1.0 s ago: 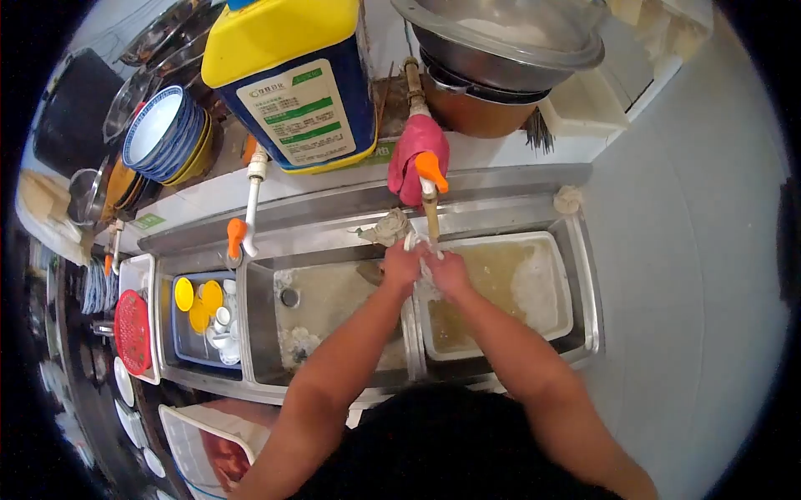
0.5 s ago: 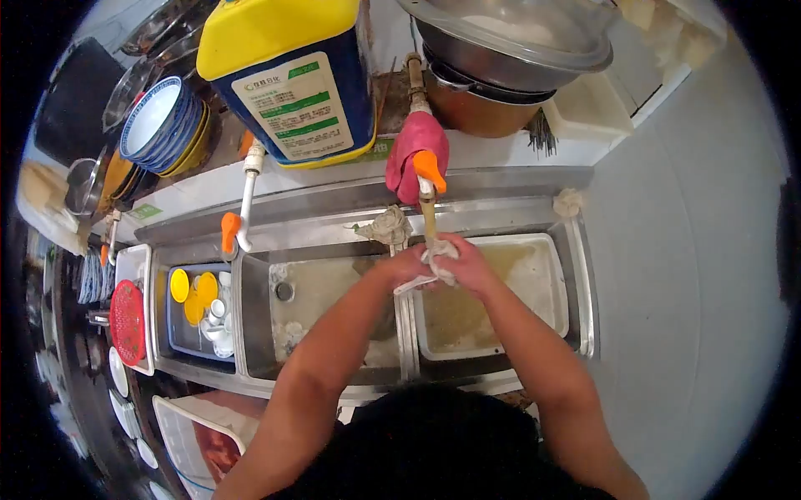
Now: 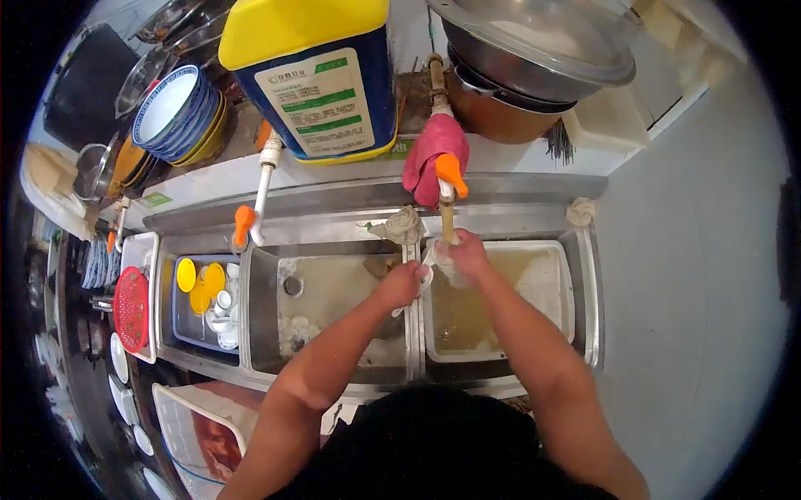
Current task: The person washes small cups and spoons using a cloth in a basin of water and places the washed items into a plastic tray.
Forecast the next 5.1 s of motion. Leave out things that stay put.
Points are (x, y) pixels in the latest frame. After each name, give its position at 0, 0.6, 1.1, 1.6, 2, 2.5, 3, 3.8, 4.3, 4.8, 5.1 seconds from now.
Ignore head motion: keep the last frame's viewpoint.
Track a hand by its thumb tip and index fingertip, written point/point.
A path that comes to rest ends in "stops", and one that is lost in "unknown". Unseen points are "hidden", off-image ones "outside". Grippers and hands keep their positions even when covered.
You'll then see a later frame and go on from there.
off-white dishcloth: (446, 262) (435, 259) (436, 275) (444, 281) (460, 303) (460, 314) (456, 311) (521, 340) (578, 358) (573, 354) (564, 356)
small white cup and spoon: (423, 278) (431, 285) (412, 240) (428, 243) (457, 256) (435, 267) (230, 318) hidden hidden hidden hidden
left hand: (428, 270)/(423, 274) (438, 277)/(436, 287) (433, 249)/(431, 243) (437, 245)/(438, 242) (459, 252)/(464, 253) (427, 263)/(425, 256) (255, 321)/(252, 324) (468, 299)/(468, 284) (518, 286)/(507, 284) (515, 320)/(509, 317) (472, 303)/(466, 301)
right hand: (437, 246)/(441, 240) (436, 255)/(433, 256) (435, 265)/(438, 264) (443, 270)/(445, 269) (454, 284)/(452, 285) (447, 299)/(454, 293) (442, 297)/(443, 297) (524, 327)/(519, 315) (588, 352)/(584, 347) (580, 350)/(576, 344) (573, 353)/(568, 346)

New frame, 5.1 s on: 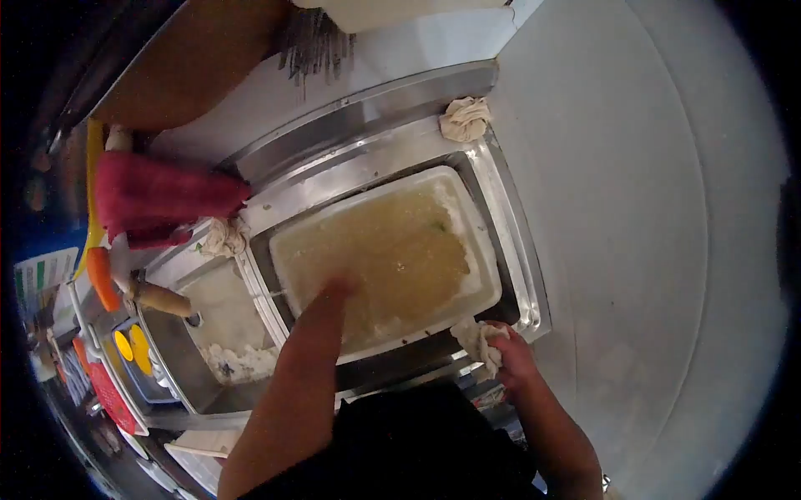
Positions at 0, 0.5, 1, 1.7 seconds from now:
off-white dishcloth: (479, 344) (462, 344) (451, 322) (465, 318)
left hand: (358, 277)/(353, 274) (361, 330)/(360, 329) (216, 326)/(195, 310) (232, 345)/(216, 314)
right hand: (491, 339)/(486, 325) (475, 335)/(469, 325) (455, 298)/(447, 292) (473, 292)/(461, 287)

